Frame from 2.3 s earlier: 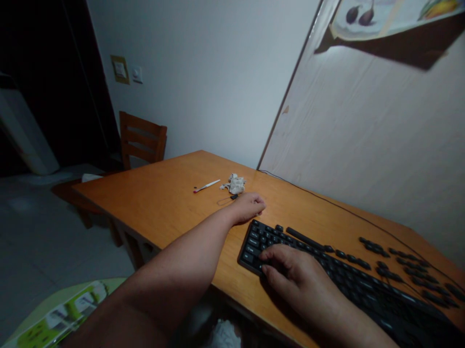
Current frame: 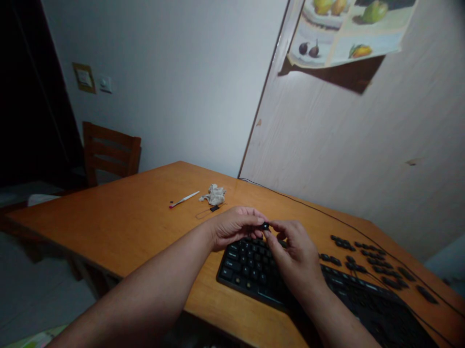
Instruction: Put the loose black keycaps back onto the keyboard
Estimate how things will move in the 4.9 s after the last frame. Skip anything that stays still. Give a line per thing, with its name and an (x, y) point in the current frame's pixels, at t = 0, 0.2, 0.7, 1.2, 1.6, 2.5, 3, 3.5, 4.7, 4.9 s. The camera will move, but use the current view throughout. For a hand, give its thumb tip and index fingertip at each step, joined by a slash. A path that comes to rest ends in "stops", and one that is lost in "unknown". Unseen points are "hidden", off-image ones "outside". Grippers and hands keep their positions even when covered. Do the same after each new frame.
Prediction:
black Windows-logo keycap: (265, 226) (265, 228) (265, 232) (250, 257) (245, 278) (239, 279) stops
left hand: (266, 224)/(267, 224) (268, 226)/(268, 223) (269, 228)/(268, 225) (257, 214)/(253, 214) (251, 215)/(247, 215) (249, 217)/(247, 216) (248, 217)/(246, 218) (248, 219)/(245, 221) (245, 219)/(243, 220) (244, 217)/(243, 219)
right hand: (270, 235)/(269, 226) (269, 236)/(268, 229) (267, 238)/(267, 232) (256, 263)/(255, 261) (251, 282)/(251, 284) (249, 284)/(240, 282) (254, 296)/(239, 281) (259, 304)/(239, 278) (261, 304)/(244, 287) (261, 304)/(243, 289)

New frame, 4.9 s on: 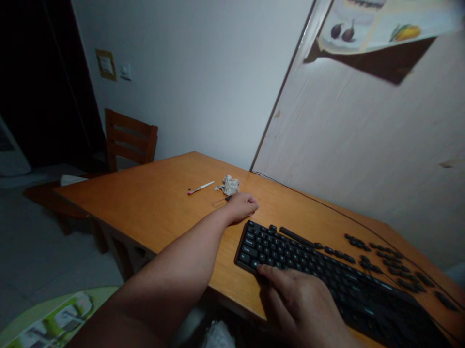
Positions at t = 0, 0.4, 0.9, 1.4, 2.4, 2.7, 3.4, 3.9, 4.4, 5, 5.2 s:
small black keycap: (272, 228) (272, 228) (272, 228) (272, 228) (273, 225) (273, 225) (275, 239) (268, 267) stops
right hand: (276, 287)/(258, 273) (277, 282)/(259, 269) (285, 256)/(274, 254) (280, 228)/(279, 227) (276, 229)/(274, 228) (276, 230)/(273, 226) (276, 244)/(273, 242) (273, 273)/(276, 280) (272, 280)/(274, 284) (272, 277)/(273, 283) (274, 281)/(272, 283)

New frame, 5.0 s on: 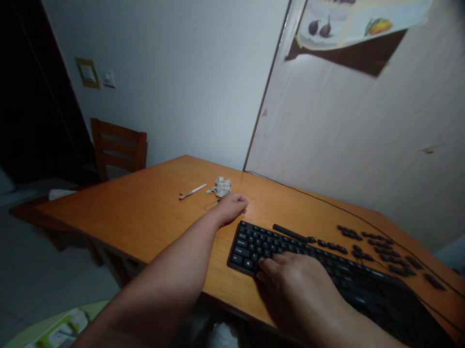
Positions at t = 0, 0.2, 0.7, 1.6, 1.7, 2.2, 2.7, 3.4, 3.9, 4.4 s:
small black keycap: (259, 268) (259, 267) (259, 267) (259, 268) (259, 268) (259, 268) (260, 267) (260, 266) (262, 259) (263, 257)
right hand: (266, 276)/(267, 282) (268, 279)/(266, 282) (270, 277)/(263, 278) (277, 290)/(259, 268) (280, 292)/(259, 268) (271, 287)/(258, 273) (267, 273)/(260, 271) (265, 268)/(263, 279) (263, 264)/(265, 269) (264, 261)/(267, 269)

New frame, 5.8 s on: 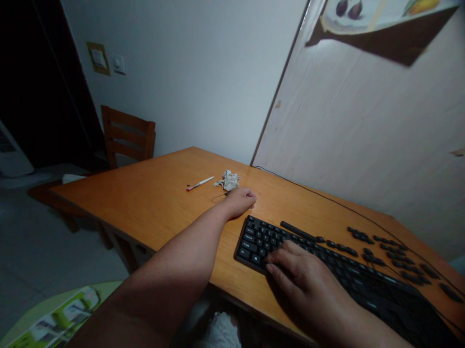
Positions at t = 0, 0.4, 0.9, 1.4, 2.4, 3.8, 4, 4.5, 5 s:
small black keycap: (268, 262) (283, 241) (278, 216) (274, 212) (275, 240) (269, 264) stops
left hand: (255, 201)/(255, 203) (259, 202)/(259, 203) (281, 207)/(275, 210) (278, 209)/(273, 206) (277, 207)/(274, 206) (270, 207)/(268, 207) (270, 207)/(268, 207) (266, 202)/(264, 202) (260, 199)/(258, 200)
right hand: (272, 268)/(270, 277) (283, 240)/(284, 250) (282, 213)/(283, 222) (278, 220)/(279, 214) (278, 243)/(280, 243) (275, 267)/(276, 281) (275, 265)/(276, 282) (278, 271)/(278, 283) (282, 278)/(271, 281)

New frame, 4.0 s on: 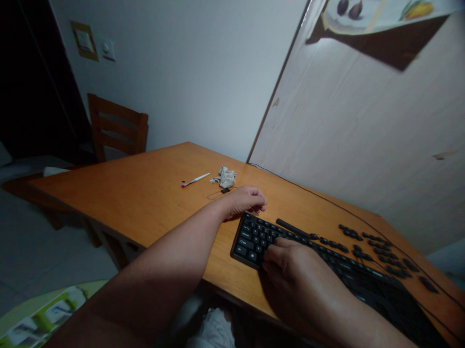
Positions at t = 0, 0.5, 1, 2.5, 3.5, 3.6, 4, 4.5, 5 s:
long black space bar keycap: (293, 228) (293, 228) (293, 228) (289, 226) (289, 214) (290, 213) (292, 217) (297, 219) (299, 228)
left hand: (266, 205)/(264, 205) (262, 200)/(261, 200) (257, 196)/(254, 197) (267, 181)/(261, 184) (287, 199)/(277, 202) (290, 200)/(281, 204) (291, 201)/(283, 206) (292, 201)/(287, 203) (294, 215)/(292, 212)
right hand: (271, 262)/(272, 278) (274, 268)/(274, 280) (278, 275)/(266, 277) (297, 231)/(294, 228) (300, 220)/(299, 222) (300, 221)/(299, 223) (299, 224)/(302, 228) (308, 222)/(302, 231) (310, 242)/(307, 243)

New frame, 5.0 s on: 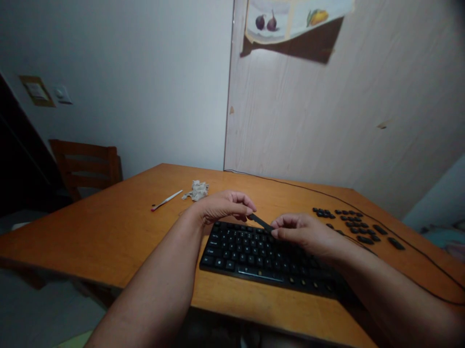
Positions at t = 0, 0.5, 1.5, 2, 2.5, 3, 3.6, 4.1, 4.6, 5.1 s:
long black space bar keycap: (264, 224) (264, 248) (260, 272) (263, 267) (259, 272) (260, 272) (260, 271) (258, 269) (255, 272) (261, 270)
left hand: (253, 214)/(254, 211) (252, 204)/(251, 205) (253, 205)/(249, 207) (252, 206)/(249, 208) (253, 206)/(249, 208) (253, 208)/(249, 208) (254, 209)/(251, 208) (257, 214)/(256, 214) (234, 269)/(238, 262) (233, 268)/(236, 263)
right hand: (273, 236)/(274, 237) (278, 260)/(274, 258) (274, 280)/(268, 283) (277, 275)/(270, 276) (274, 279)/(268, 284) (276, 281)/(265, 280) (276, 279)/(267, 278) (277, 279)/(267, 275) (275, 276)/(267, 275) (292, 272)/(285, 269)

